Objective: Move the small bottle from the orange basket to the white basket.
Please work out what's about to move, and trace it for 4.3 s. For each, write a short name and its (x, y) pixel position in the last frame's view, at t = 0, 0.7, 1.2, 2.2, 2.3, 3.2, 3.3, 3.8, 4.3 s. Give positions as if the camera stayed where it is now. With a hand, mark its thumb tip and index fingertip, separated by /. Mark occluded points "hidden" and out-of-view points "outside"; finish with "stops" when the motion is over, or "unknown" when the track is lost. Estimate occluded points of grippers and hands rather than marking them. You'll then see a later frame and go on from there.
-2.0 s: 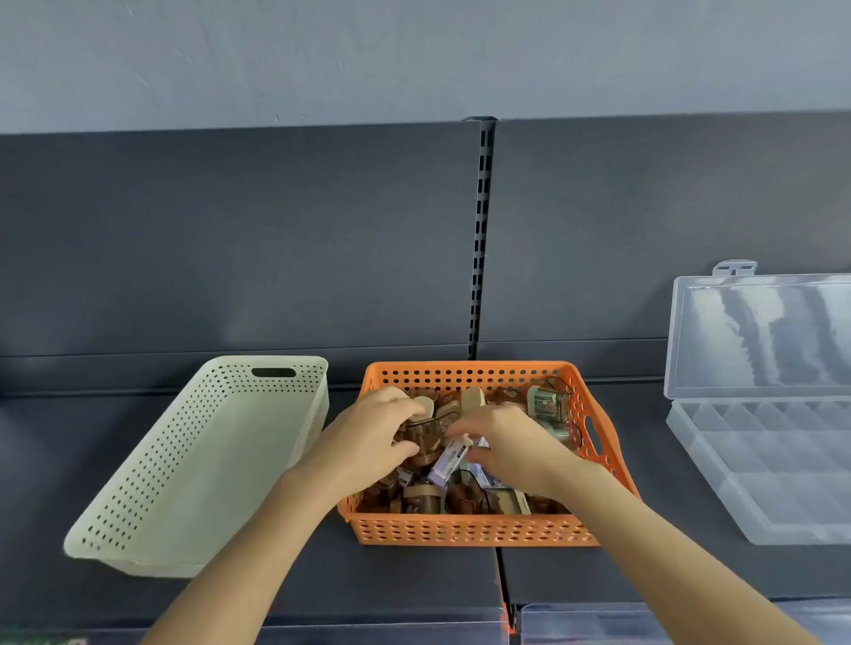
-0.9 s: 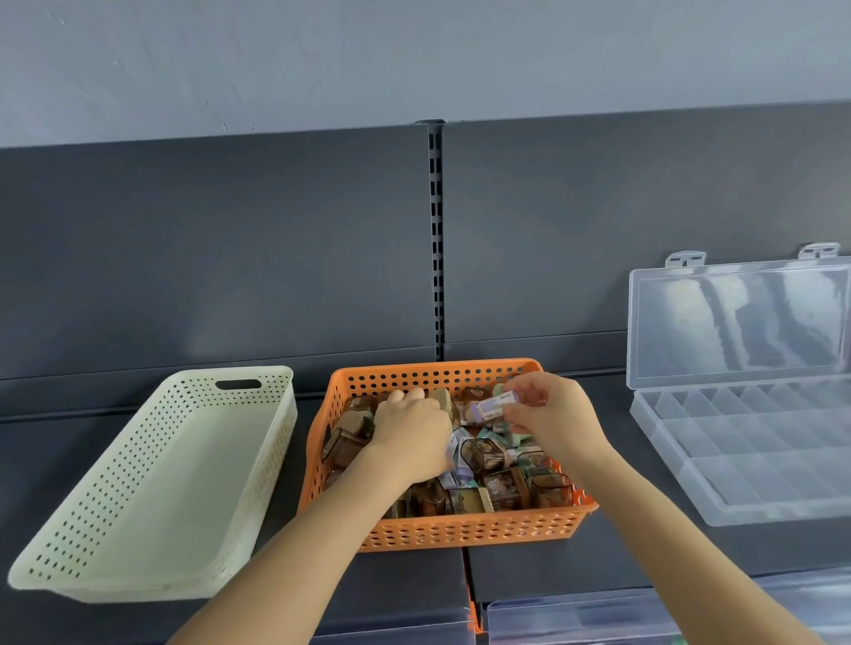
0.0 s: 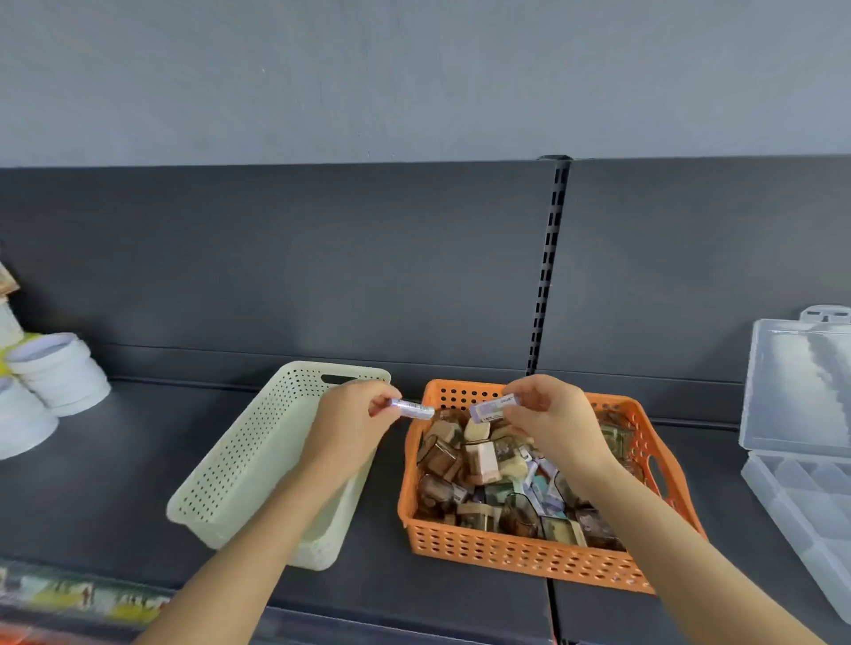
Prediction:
purple and white eraser: (493, 408) (338, 417) (343, 454) stops
purple and white eraser: (411, 408) (312, 457) (308, 474) stops
small bottle-shaped sharpener with green cap: hidden hidden hidden (497, 491) (497, 491) (492, 449) (491, 445) (488, 425) (492, 456)
left hand: (396, 404)/(401, 399) (298, 452)/(305, 452) (336, 440)/(343, 417) (482, 471)/(493, 453) (486, 471)/(499, 455) (515, 491)/(519, 461) (515, 495)/(511, 466) (490, 429)/(484, 414) (497, 449)/(508, 431)
right hand: (510, 407)/(501, 392) (361, 406)/(351, 401) (367, 398)/(361, 384) (502, 511)/(526, 506) (514, 508)/(538, 512) (557, 455)/(553, 435) (564, 456)/(555, 440) (553, 459)/(544, 454) (514, 497)/(544, 492)

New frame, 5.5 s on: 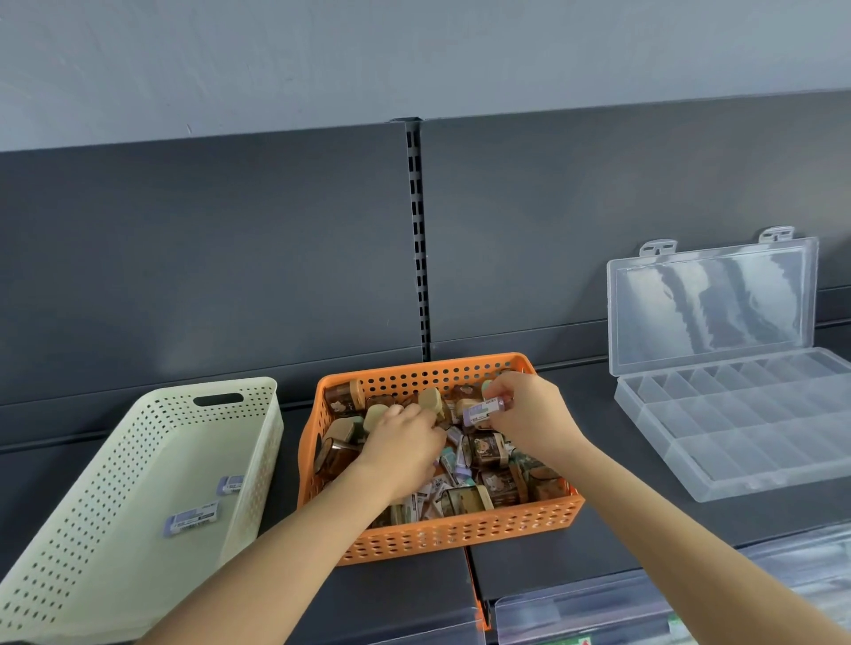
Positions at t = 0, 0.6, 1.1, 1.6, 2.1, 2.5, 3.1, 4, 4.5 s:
purple and white eraser: (483, 411) (430, 397) (286, 420) (242, 425) (243, 467) stops
purple and white eraser: hidden (374, 398) (225, 440) (185, 489) (178, 490) stops
small bottle-shaped sharpener with beige cap: hidden hidden hidden hidden hidden hidden hidden (487, 364) (457, 389)
left hand: (431, 449)/(429, 433) (356, 394)/(358, 404) (189, 445)/(176, 471) (192, 483)/(181, 456) (227, 478)/(212, 432) (340, 453)/(331, 399) (401, 475)/(401, 428) (412, 472)/(407, 426) (412, 473)/(410, 426)
right hand: (497, 412)/(486, 391) (441, 392)/(437, 377) (302, 406)/(288, 398) (258, 408)/(240, 403) (274, 406)/(259, 388) (398, 418)/(402, 412) (451, 501)/(431, 478) (482, 351)/(493, 337) (471, 388)/(463, 388)

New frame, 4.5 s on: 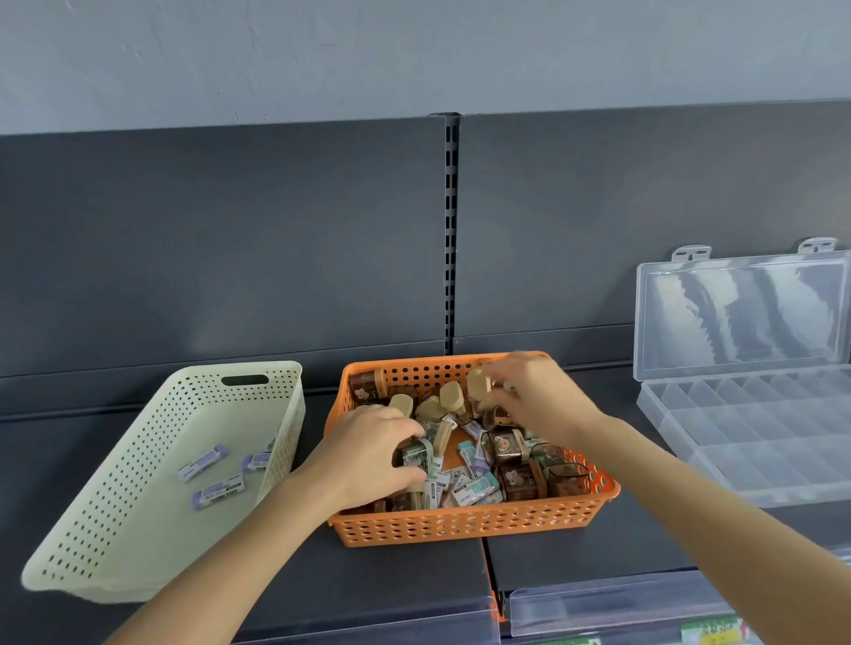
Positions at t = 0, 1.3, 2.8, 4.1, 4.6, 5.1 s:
teal and white eraser: (476, 489) (477, 420) (500, 404) (247, 448) hidden hidden
orange and white eraser: hidden hidden (448, 461) hidden hidden (218, 475)
left hand: (433, 462)/(432, 416) (442, 463)/(451, 429) (460, 437)/(470, 430) (222, 466)/(230, 431) (361, 434)/(366, 393) (433, 459)/(442, 418)
right hand: (495, 382)/(486, 382) (472, 429)/(467, 410) (498, 395)/(496, 383) (257, 420)/(253, 399) (411, 405)/(405, 390) (480, 464)/(472, 469)

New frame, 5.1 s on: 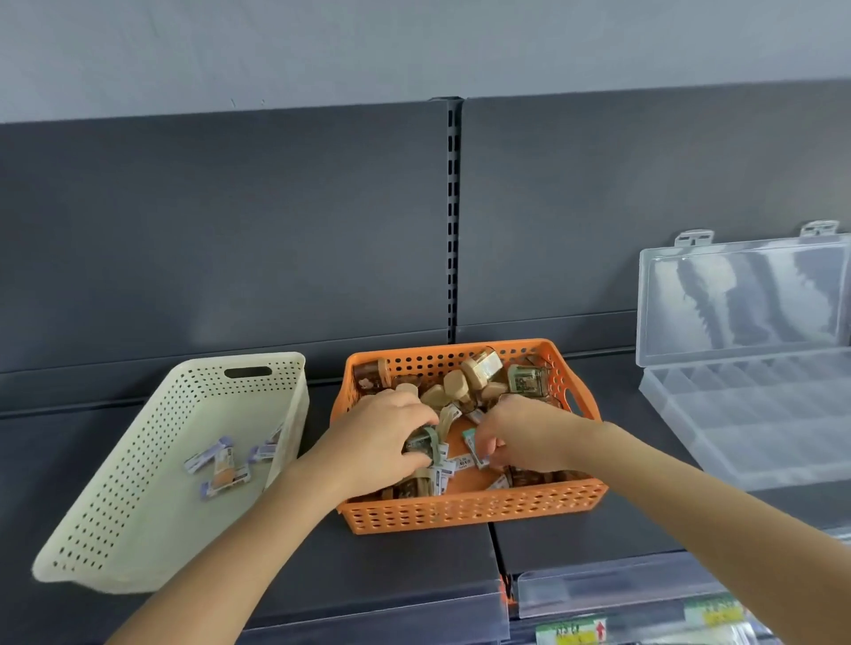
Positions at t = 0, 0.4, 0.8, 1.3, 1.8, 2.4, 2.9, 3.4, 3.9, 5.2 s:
teal and white eraser: (475, 447) (468, 436) (471, 454) (508, 390) (514, 393) (490, 401) (480, 412) (469, 423) (328, 406) (264, 422)
teal and white eraser: hidden hidden hidden hidden hidden (441, 415) (400, 412) (360, 401) (240, 412) (219, 450)
orange and white eraser: hidden hidden hidden hidden hidden hidden (457, 477) (435, 416) (305, 378) (243, 434)
left hand: (440, 446)/(448, 406) (429, 455)/(435, 414) (429, 446)/(435, 413) (478, 448)/(468, 438) (492, 457)/(472, 440) (458, 428)/(452, 373) (418, 424)/(411, 370) (379, 411)/(364, 358) (257, 427)/(244, 369) (404, 428)/(415, 393)
right hand: (486, 451)/(479, 456) (477, 468)/(480, 478) (470, 456)/(469, 448) (498, 385)/(506, 381) (506, 386)/(511, 384) (480, 397)/(482, 394) (467, 473)/(443, 460) (439, 418)/(440, 414) (300, 381)/(302, 381) (457, 439)/(453, 453)

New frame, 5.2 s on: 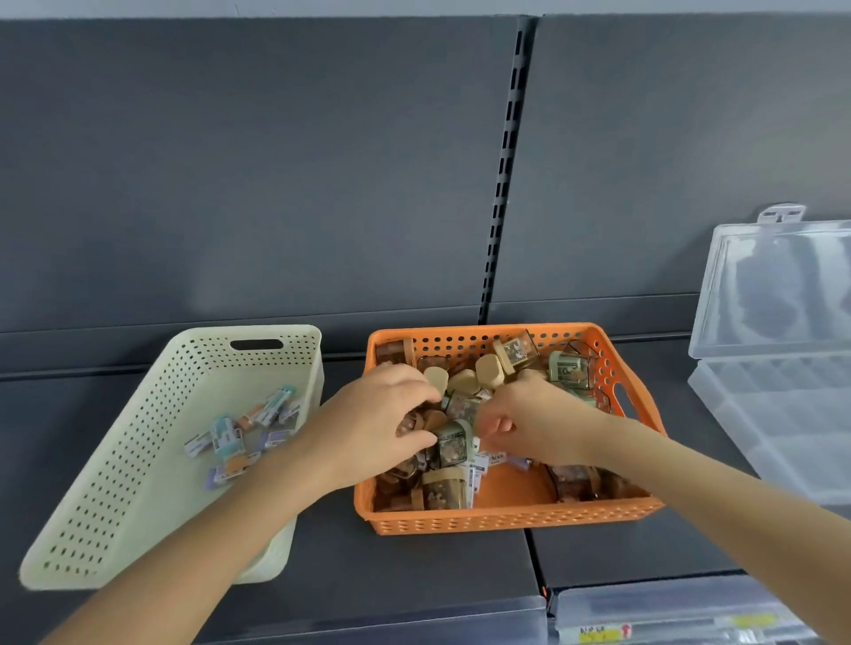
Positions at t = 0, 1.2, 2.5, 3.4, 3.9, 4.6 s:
purple and white eraser: hidden (496, 460) (549, 374) (558, 373) (423, 364) (278, 400)
purple and white eraser: hidden hidden hidden (504, 417) (338, 376) (233, 432)
left hand: (441, 426)/(452, 385) (466, 436)/(477, 399) (527, 446)/(514, 436) (493, 404)/(499, 400) (320, 370)/(328, 360) (211, 435)/(216, 428)
right hand: (495, 435)/(489, 451) (515, 421)/(493, 415) (549, 376)/(550, 362) (562, 384)/(561, 363) (425, 380)/(422, 352) (283, 400)/(268, 383)

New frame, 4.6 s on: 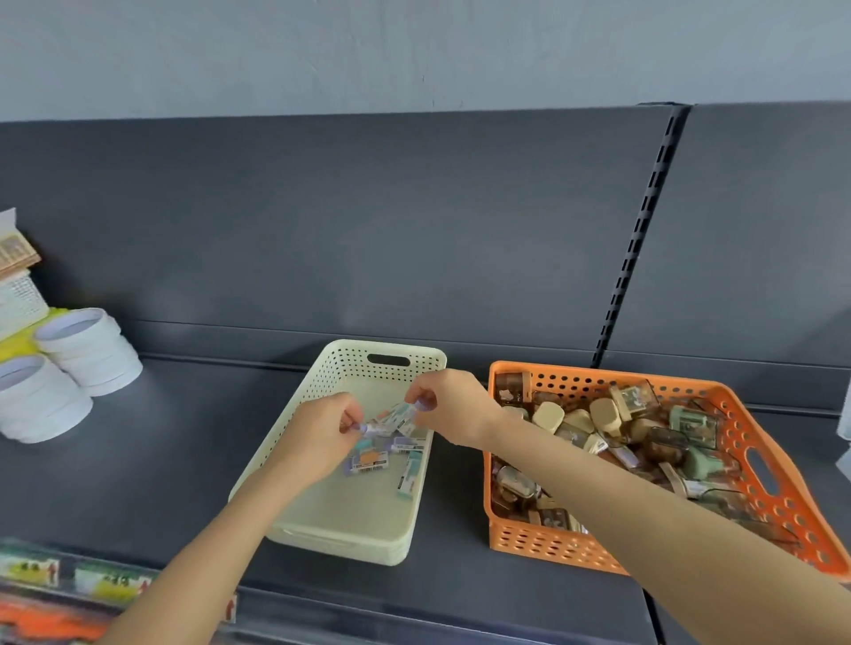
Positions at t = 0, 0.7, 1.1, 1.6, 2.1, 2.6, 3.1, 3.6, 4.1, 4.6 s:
orange and white eraser: hidden hidden hidden hidden (685, 451) (716, 452) (686, 427) (500, 401) (400, 418) (400, 418)
teal and white eraser: hidden hidden hidden (588, 521) (588, 521) (606, 524) (599, 462) (427, 403) (369, 415) (317, 483)
left hand: (357, 428)/(361, 422) (541, 448)/(545, 400) (557, 453)/(566, 419) (553, 450)/(561, 423) (618, 490)/(625, 470) (590, 493)/(609, 509) (607, 466)/(604, 451) (422, 403)/(423, 399) (379, 418)/(381, 409) (496, 436)/(504, 404)
right hand: (418, 407)/(406, 391) (592, 451)/(583, 438) (597, 519)/(607, 521) (610, 494)/(601, 485) (666, 445)/(647, 428) (681, 444)/(663, 432) (659, 424)/(647, 408) (505, 388)/(496, 381) (436, 393)/(418, 379) (533, 474)/(498, 419)

